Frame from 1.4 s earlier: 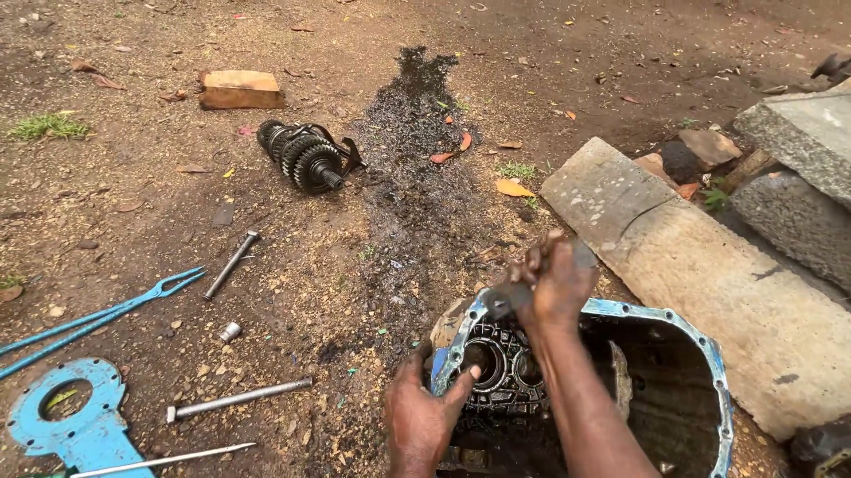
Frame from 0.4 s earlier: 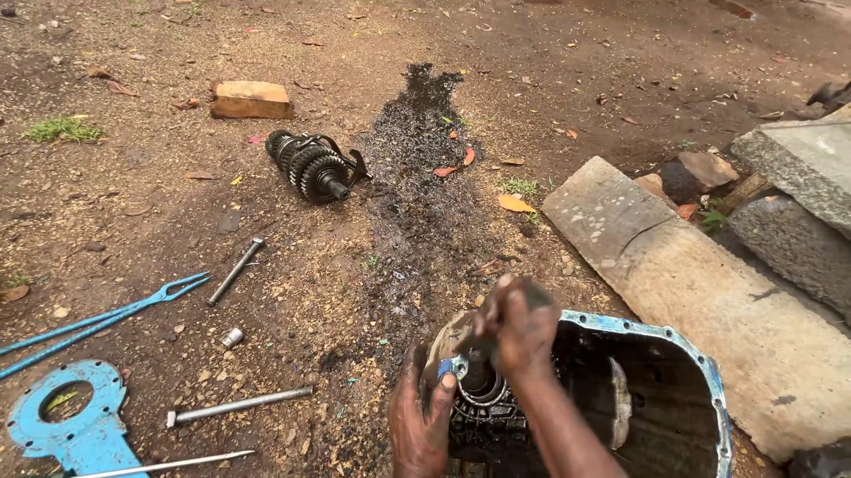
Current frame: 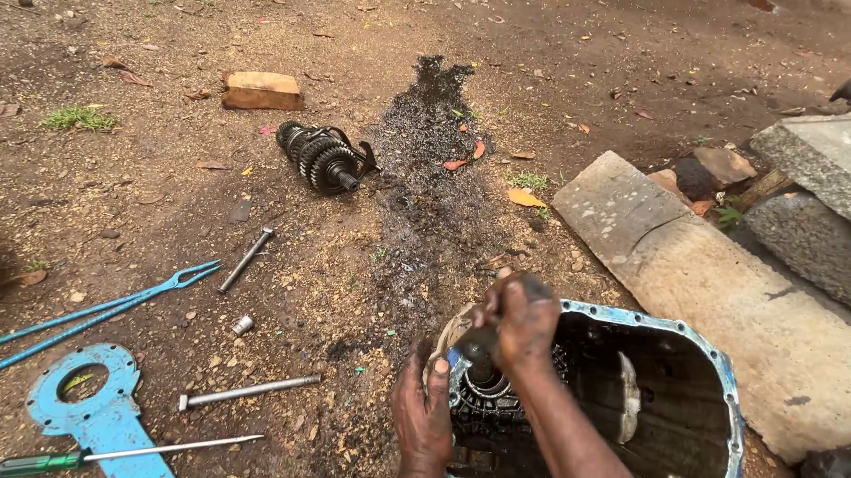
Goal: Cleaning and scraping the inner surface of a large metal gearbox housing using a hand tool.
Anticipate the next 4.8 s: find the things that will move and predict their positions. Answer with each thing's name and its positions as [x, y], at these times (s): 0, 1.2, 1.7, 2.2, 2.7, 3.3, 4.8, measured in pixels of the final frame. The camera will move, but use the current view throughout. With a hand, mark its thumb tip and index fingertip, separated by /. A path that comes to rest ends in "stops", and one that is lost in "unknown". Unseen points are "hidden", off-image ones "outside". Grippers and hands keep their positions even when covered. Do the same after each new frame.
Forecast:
flat metal scraper bar with a hole: [505, 319] [496, 344] [497, 343] [506, 327] [518, 313] [492, 340] [484, 344]
left hand: [439, 360]/[424, 345] [439, 354]/[432, 346] [438, 354]/[426, 350] [437, 353]/[424, 347] [434, 354]/[424, 352] [437, 354]/[428, 348] [377, 419]/[387, 417]
right hand: [509, 276]/[495, 291] [487, 306]/[486, 332] [501, 309]/[487, 323] [520, 292]/[504, 309] [535, 267]/[520, 285] [496, 303]/[481, 323] [483, 302]/[474, 326]

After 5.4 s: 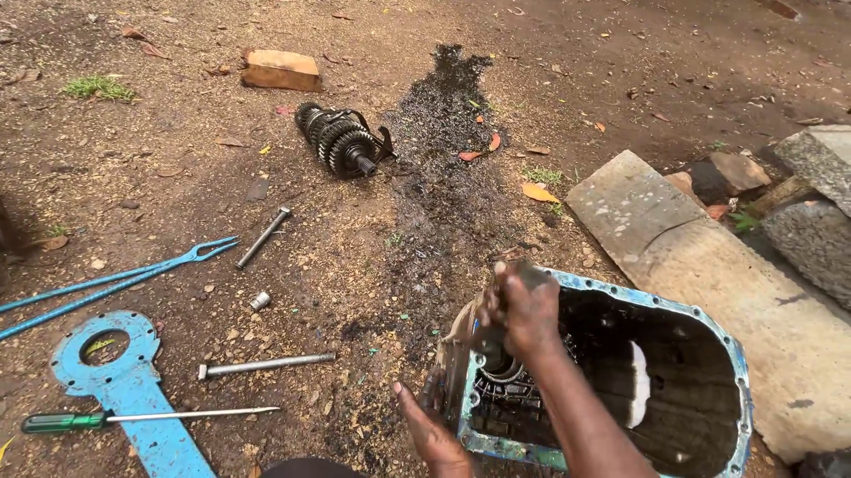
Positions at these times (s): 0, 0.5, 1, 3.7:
blue-rimmed metal gearbox housing: [601, 374] [606, 374] [601, 376] [569, 396]
flat metal scraper bar with a hole: [508, 311] [505, 318] [481, 388] [785, 443]
left hand: [416, 406]/[398, 382] [388, 428]/[405, 390] [396, 392]/[433, 379] [419, 385]/[428, 376]
right hand: [492, 279]/[492, 300] [486, 274]/[480, 296] [468, 335]/[470, 363] outside/[833, 427]

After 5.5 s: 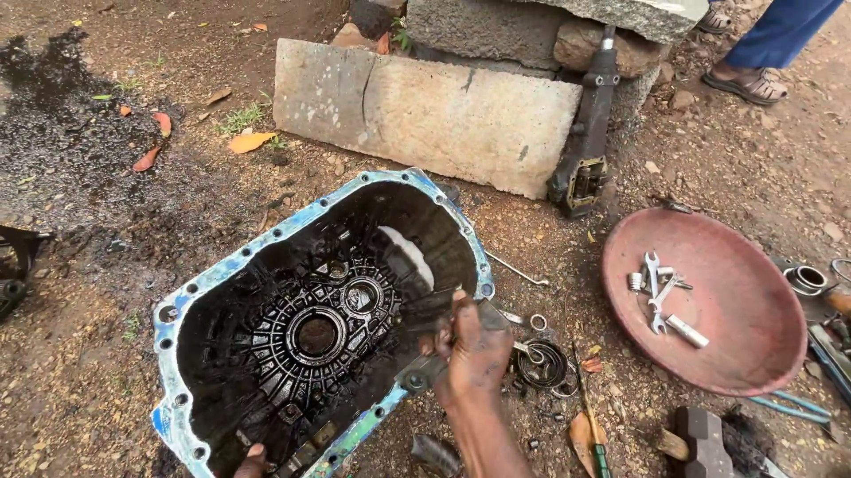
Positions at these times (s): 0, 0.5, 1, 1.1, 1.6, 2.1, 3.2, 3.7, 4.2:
blue-rimmed metal gearbox housing: hidden hidden [296, 317] [289, 317] [311, 327] [299, 334] [300, 334] [306, 330] [299, 344]
flat metal scraper bar with a hole: [455, 348] [474, 349] [499, 356] [552, 309] [484, 277] [407, 339] [501, 291] [489, 316] [502, 297]
right hand: [476, 292]/[463, 295] [501, 307]/[488, 317] [534, 321]/[522, 341] [594, 265]/[581, 287] [499, 220]/[483, 241] [431, 286]/[410, 295] [519, 250]/[505, 262] [506, 270]/[495, 290] [510, 249]/[496, 275]

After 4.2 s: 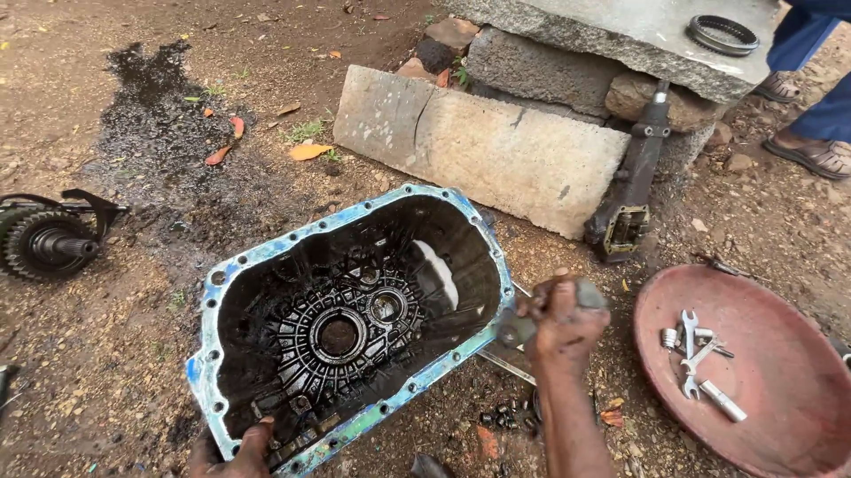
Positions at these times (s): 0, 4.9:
flat metal scraper bar with a hole: [551, 313] [467, 367]
right hand: [564, 268]/[546, 292] [443, 389]/[446, 393]

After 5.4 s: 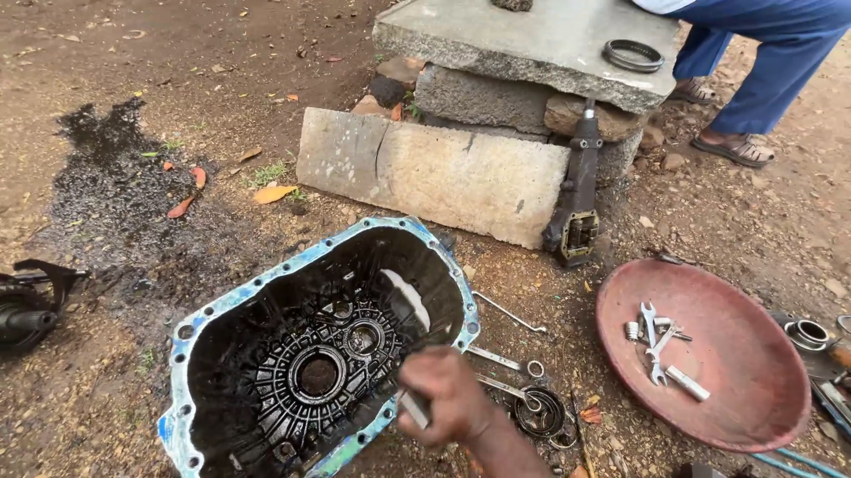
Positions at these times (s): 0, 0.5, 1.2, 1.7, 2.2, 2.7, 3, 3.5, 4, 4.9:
blue-rimmed metal gearbox housing: hidden [295, 375] [307, 354] [301, 351] [303, 342] [313, 342] [307, 345] [306, 340] [316, 333] [311, 332]
flat metal scraper bar with a hole: [420, 392] [408, 431] [379, 398] [395, 388] [441, 357] [463, 334] [405, 375] [433, 364] [407, 377] [342, 424]
right hand: [401, 405]/[414, 397] [404, 420]/[398, 428] [393, 347]/[382, 375] [414, 344]/[414, 366] [475, 323]/[464, 341] [486, 304]/[475, 321] [421, 325]/[412, 347] [452, 324]/[447, 339] [424, 341]/[420, 356] [366, 374]/[349, 387]

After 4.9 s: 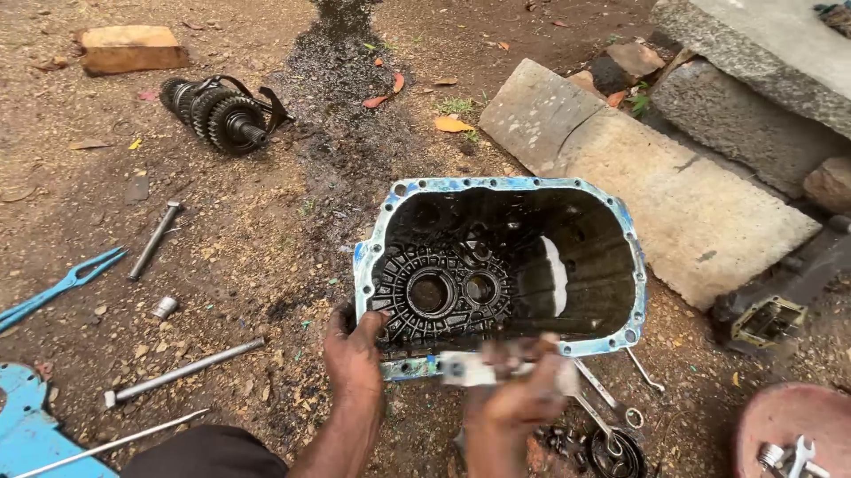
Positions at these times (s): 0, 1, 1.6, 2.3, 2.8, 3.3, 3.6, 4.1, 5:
flat metal scraper bar with a hole: [509, 372] [530, 368] [548, 375] [551, 371] [509, 376] [432, 375] [464, 378] [463, 383] [479, 387]
left hand: [379, 318]/[366, 306] [387, 315]/[352, 306] [394, 315]/[354, 310] [383, 317]/[354, 306] [390, 317]/[366, 299] [384, 320]/[364, 310] [390, 317]/[348, 317] [387, 316]/[347, 313] [377, 313]/[353, 299]
right hand: [552, 344]/[531, 345] [558, 333]/[548, 346] [581, 348]/[572, 350] [571, 342]/[561, 355] [541, 350]/[525, 356] [468, 342]/[452, 348] [496, 349]/[482, 364] [501, 347]/[481, 355] [518, 359]/[499, 375]

